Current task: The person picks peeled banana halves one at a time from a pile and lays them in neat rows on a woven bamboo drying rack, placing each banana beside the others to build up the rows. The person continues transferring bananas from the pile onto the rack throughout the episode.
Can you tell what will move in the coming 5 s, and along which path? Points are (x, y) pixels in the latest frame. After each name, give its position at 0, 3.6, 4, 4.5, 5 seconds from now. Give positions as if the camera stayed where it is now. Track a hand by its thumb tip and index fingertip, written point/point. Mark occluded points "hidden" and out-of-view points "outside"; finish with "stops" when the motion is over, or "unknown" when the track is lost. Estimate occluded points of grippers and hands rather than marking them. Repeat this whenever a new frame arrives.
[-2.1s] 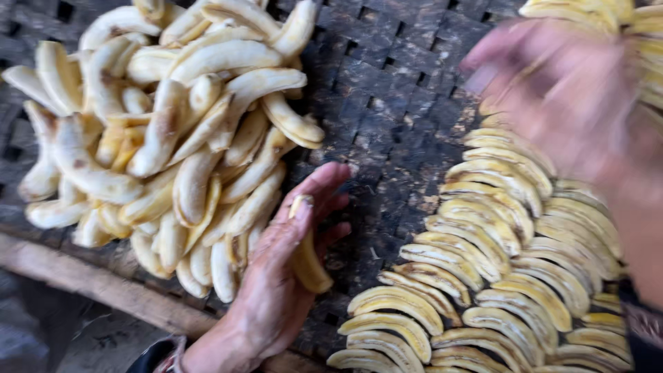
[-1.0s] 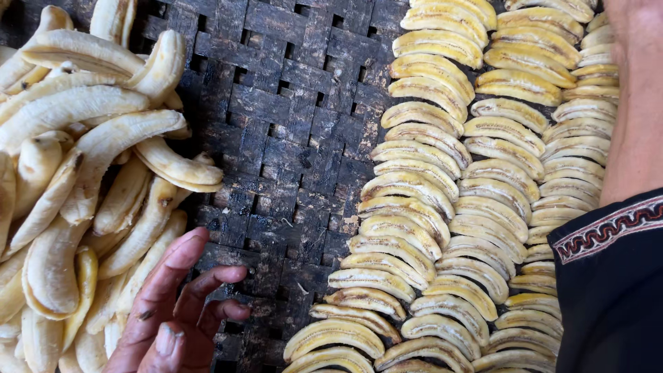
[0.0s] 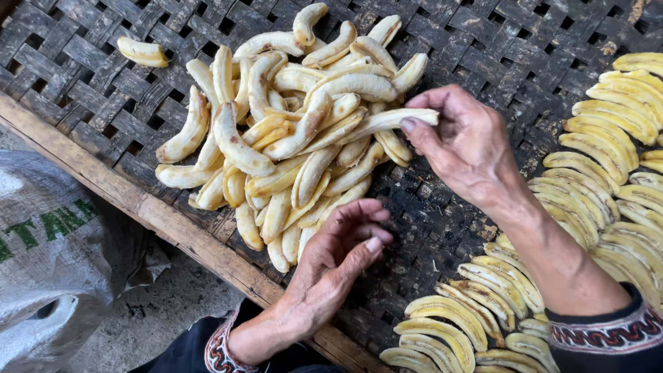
left hand: (380, 245)/(382, 208) (324, 279)/(324, 227) (193, 211)/(184, 173) outside unknown
right hand: (409, 124)/(412, 108) outside outside outside outside

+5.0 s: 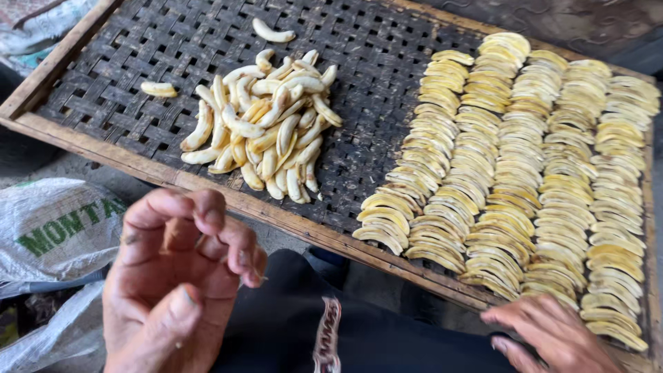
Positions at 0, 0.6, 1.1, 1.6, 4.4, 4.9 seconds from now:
curved peeled banana half: (326, 111) (325, 112) (330, 151) (277, 189) (334, 196) (317, 191)
left hand: (187, 303)/(177, 221) (289, 198)/(272, 173) (320, 179)/(324, 167) (273, 184)/(284, 174) (346, 195)/(323, 159) (304, 183)/(315, 172)
right hand: (495, 341)/(486, 311) (337, 132)/(334, 106) (341, 165)/(335, 159) (312, 117)/(294, 94) (366, 156)/(360, 152) unknown

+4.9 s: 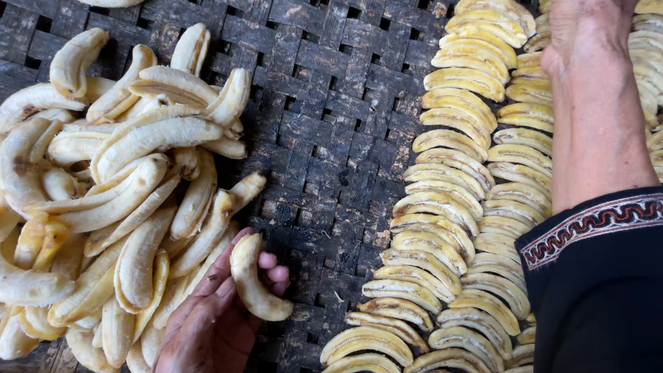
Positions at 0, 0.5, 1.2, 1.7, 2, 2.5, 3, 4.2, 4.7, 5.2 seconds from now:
curved peeled banana half: (252, 285) (282, 277) (281, 297) (266, 324) (259, 319) (274, 315) (344, 256) hidden hidden hidden
left hand: (223, 291)/(247, 242) (265, 291)/(264, 245) (274, 298)/(268, 246) (260, 318)/(274, 267) (262, 311)/(256, 263) (314, 326)/(266, 251) (326, 333)/(285, 254) (234, 339)/(245, 294) (165, 318)/(112, 283) unknown

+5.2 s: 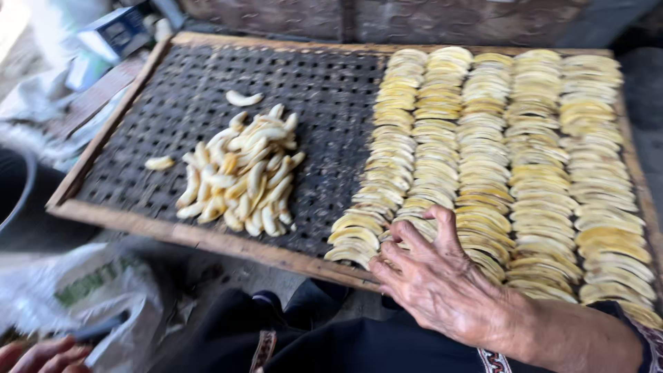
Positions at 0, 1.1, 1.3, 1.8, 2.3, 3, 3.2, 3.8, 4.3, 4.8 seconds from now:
slender banana slice: hidden hidden (275, 182) (295, 243) (288, 235) stops
brown-streaked banana slice: hidden (270, 201) (270, 201) (270, 201) (275, 203) (288, 213) (277, 209) (282, 211) (287, 227) (285, 224)
cream banana slice: hidden hidden hidden hidden hidden (322, 229) (305, 227) (304, 240) (267, 243) (298, 243)
seeded banana slice: hidden hidden hidden hidden hidden hidden hidden hidden (265, 260) (291, 234)
left hand: (24, 315)/outside (268, 247)/(256, 229) (268, 245)/(257, 227) (287, 259)/(277, 234) (285, 259)/(274, 237) (287, 237)/(290, 222) (293, 235)/(302, 222) (296, 247)/(304, 230) (251, 251)/(263, 234) (293, 248)/(295, 227)
right hand: (388, 292)/(381, 266) (304, 195)/(287, 186) (301, 188)/(290, 179) (316, 252)/(311, 245) (300, 227)/(290, 203) (323, 237)/(319, 221) (314, 246)/(306, 228) (308, 232)/(306, 218) (316, 240)/(313, 234) (307, 235)/(304, 225)

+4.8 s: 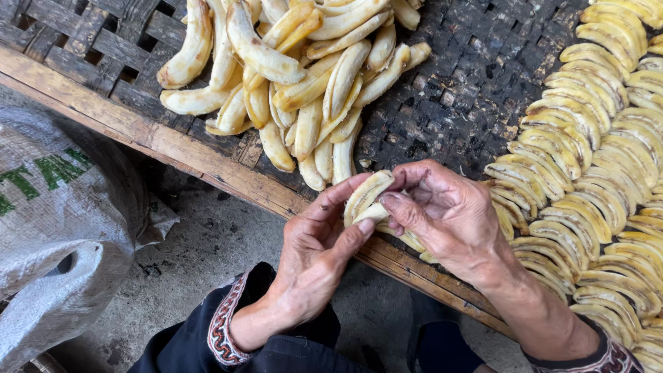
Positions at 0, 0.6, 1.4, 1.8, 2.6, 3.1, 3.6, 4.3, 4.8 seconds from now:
cream banana slice: (374, 212) (384, 204) (395, 194) hidden hidden hidden hidden (402, 192) (402, 192)
seeded banana slice: (366, 194) (314, 184) (322, 188) (397, 187) hidden hidden (401, 177) stops
whitish banana slice: (344, 154) (344, 154) (344, 154) (344, 154) (344, 154) (344, 162) (362, 155) (429, 161) (430, 157)
left hand: (366, 220)/(369, 179) (321, 208)/(312, 162) (324, 214)/(318, 165) (380, 212)/(370, 134) (347, 226)/(313, 170) (340, 233)/(303, 185) (336, 230)/(309, 191) (345, 208)/(357, 168) (326, 218)/(308, 176)
right hand: (395, 206)/(388, 183) (389, 181)/(398, 170) (407, 193)/(404, 177) (409, 189)/(402, 174) (350, 200)/(355, 156) (344, 192)/(349, 145) (369, 170)/(371, 149) (454, 175)/(461, 159) (359, 193)/(352, 163)

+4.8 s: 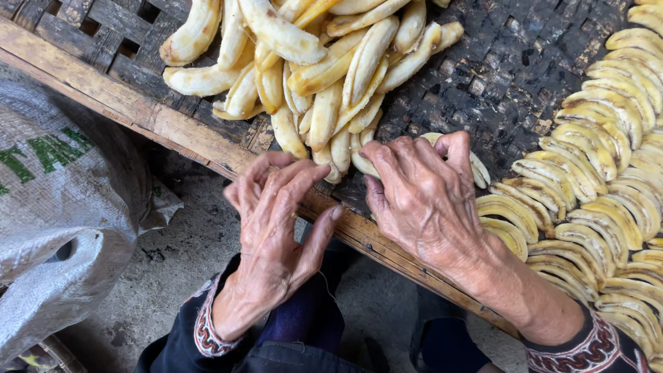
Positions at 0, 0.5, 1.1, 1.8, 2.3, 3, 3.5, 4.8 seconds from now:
curved yellow banana slice: (360, 159) (360, 217) (305, 213) (302, 215) (300, 215) (300, 218) stops
small curved banana slice: (369, 133) (369, 133) (368, 142) (370, 157) (359, 170) (365, 165) (356, 185) (367, 157)
left hand: (339, 212)/(323, 167) (332, 212)/(359, 187) (293, 216)/(303, 185) (291, 218)/(300, 188) (291, 220)/(298, 189) stops
right hand: (374, 186)/(368, 154) (389, 253)/(387, 210) (364, 165)/(383, 105) (368, 179)/(367, 119) (356, 191)/(358, 128) (362, 193)/(360, 130) (359, 209)/(345, 148) (358, 172)/(373, 139)

